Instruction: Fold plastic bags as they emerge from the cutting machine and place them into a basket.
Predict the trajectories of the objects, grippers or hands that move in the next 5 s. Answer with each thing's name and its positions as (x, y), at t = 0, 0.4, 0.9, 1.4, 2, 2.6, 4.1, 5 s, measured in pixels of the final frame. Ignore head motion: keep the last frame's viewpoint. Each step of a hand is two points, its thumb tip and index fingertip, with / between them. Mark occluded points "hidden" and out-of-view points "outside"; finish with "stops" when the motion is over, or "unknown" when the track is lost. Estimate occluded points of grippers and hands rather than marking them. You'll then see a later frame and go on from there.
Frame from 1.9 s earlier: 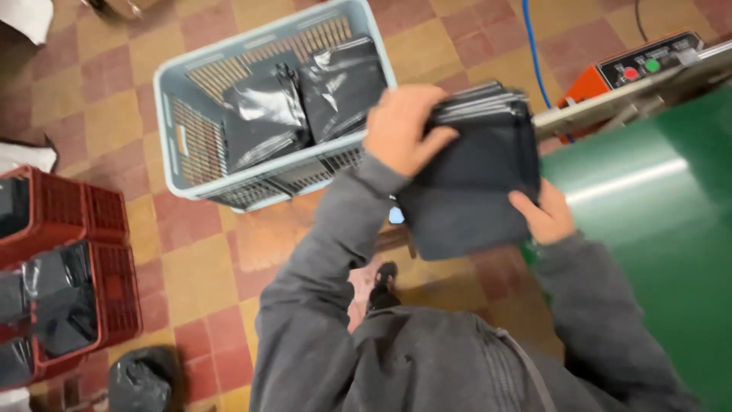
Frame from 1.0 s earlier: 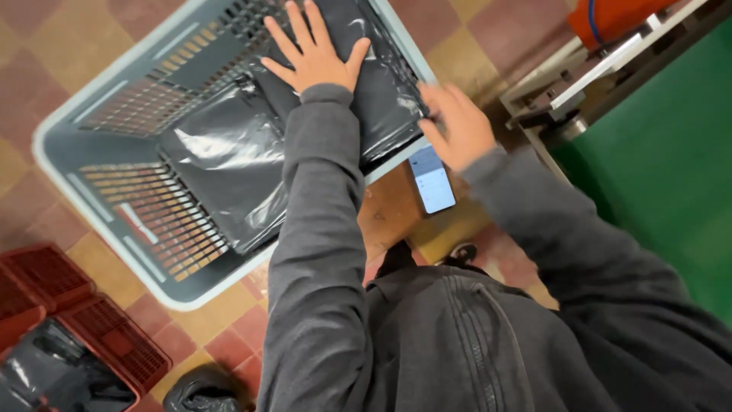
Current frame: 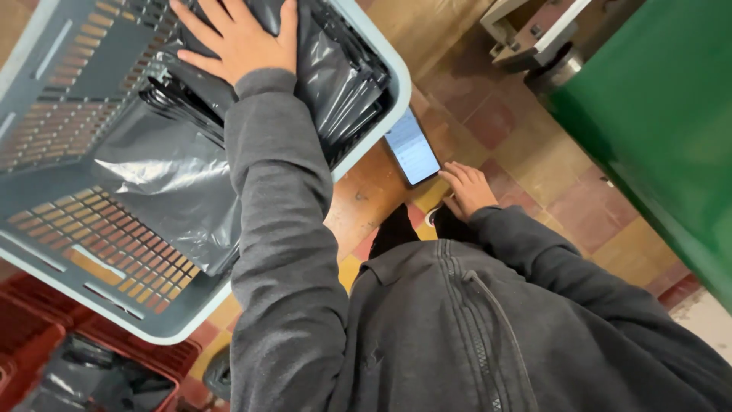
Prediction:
stack of folded black plastic bags: (307, 74) (300, 65) (289, 75) outside stops
left hand: outside outside (256, 21)/outside (579, 223)/(582, 215) (651, 89)/(673, 97) (627, 261)/(619, 233) outside outside
right hand: (446, 196)/(439, 172) (451, 194)/(434, 177) (436, 183)/(427, 166) (688, 253)/(690, 243) outside outside outside unknown

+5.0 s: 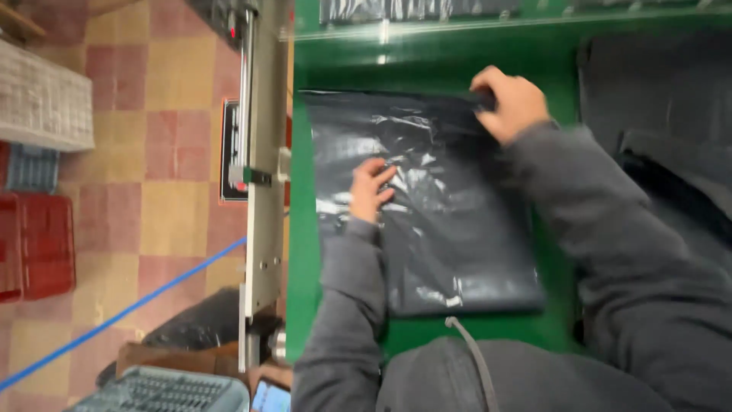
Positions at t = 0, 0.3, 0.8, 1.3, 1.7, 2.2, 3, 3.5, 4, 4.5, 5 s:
black plastic bag: (426, 204) (429, 232) (419, 238) (430, 263) (390, 274) (354, 281) stops
black plastic bag: (663, 137) (663, 137) (663, 137) (663, 137) (663, 137) (704, 203) (656, 180) (690, 168) (713, 203) (727, 248) (707, 314)
left hand: (358, 169)/(381, 162) (295, 192)/(313, 186) (345, 320)/(342, 311) (360, 252)/(374, 278) (354, 287)/(336, 278) (616, 175)/(631, 122) (545, 90)/(534, 90) (647, 117)/(635, 99) (523, 136)/(542, 143) (589, 305)/(598, 288) (644, 257)/(640, 299)
right hand: (480, 118)/(477, 96) (515, 284)/(505, 283) (418, 326)/(399, 296) (472, 311)/(468, 311) (551, 351)/(555, 318) outside (726, 58)/(729, 39) (708, 61)/(721, 32) outside (716, 309)/(713, 281) (666, 358)/(659, 354)

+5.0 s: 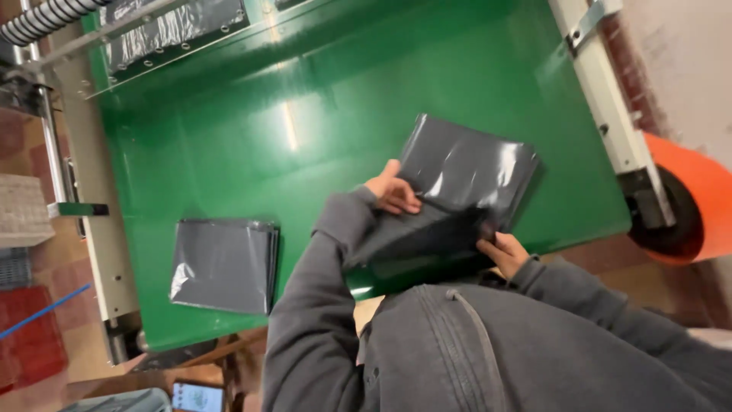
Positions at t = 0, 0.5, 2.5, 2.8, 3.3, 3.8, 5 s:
black plastic bag: (452, 195) (481, 178) outside outside outside outside outside
left hand: (399, 166)/(416, 202) (417, 179)/(400, 178) unknown
right hand: (479, 243)/(476, 243) (511, 215)/(513, 215) outside outside outside outside (382, 356)/(389, 352)

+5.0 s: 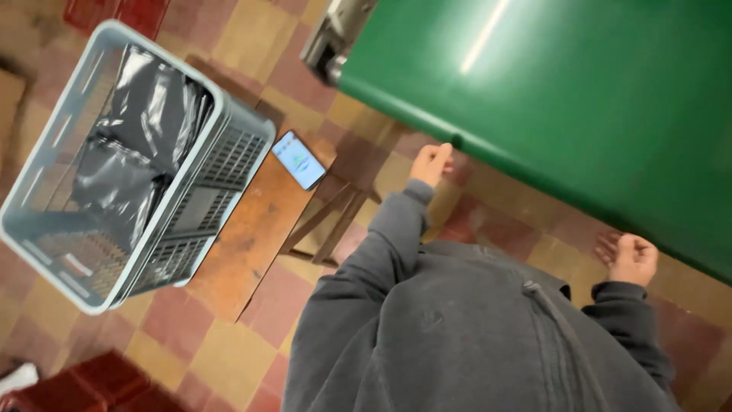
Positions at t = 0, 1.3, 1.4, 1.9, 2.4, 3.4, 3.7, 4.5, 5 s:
black plastic bag: hidden (526, 82) (544, 69) outside outside outside outside (573, 17) (535, 47)
left hand: (448, 145)/(446, 156) (402, 152)/(403, 149) (429, 120)/(434, 108) outside (429, 15)/(420, 22) outside outside (519, 54)/(508, 64) (480, 25)/(466, 24)
right hand: (627, 233)/(630, 237) outside outside (604, 79)/(606, 80) (611, 103)/(614, 104) outside (670, 3)/outside (512, 108)/(506, 91) (582, 105)/(578, 110)

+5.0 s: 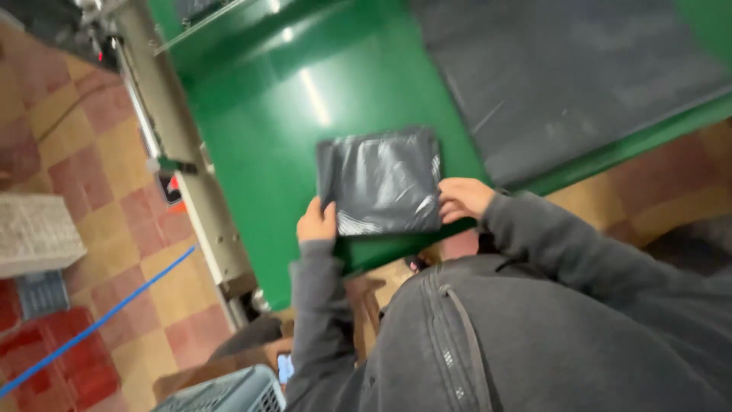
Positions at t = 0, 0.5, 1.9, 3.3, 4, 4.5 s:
black plastic bag: (380, 183) (360, 201) stops
black plastic bag: (566, 80) (484, 58) (482, 62) (498, 71) (549, 94) (589, 59)
left hand: (333, 202)/(324, 207) (465, 103)/(447, 71) (375, 8)/(380, 14) (514, 121)/(507, 94) (544, 52)/(523, 87) (564, 46)/(549, 43)
right hand: (446, 181)/(446, 177) (567, 0)/outside outside (603, 73)/(580, 45) (634, 96)/(624, 91) (662, 70)/(666, 70)

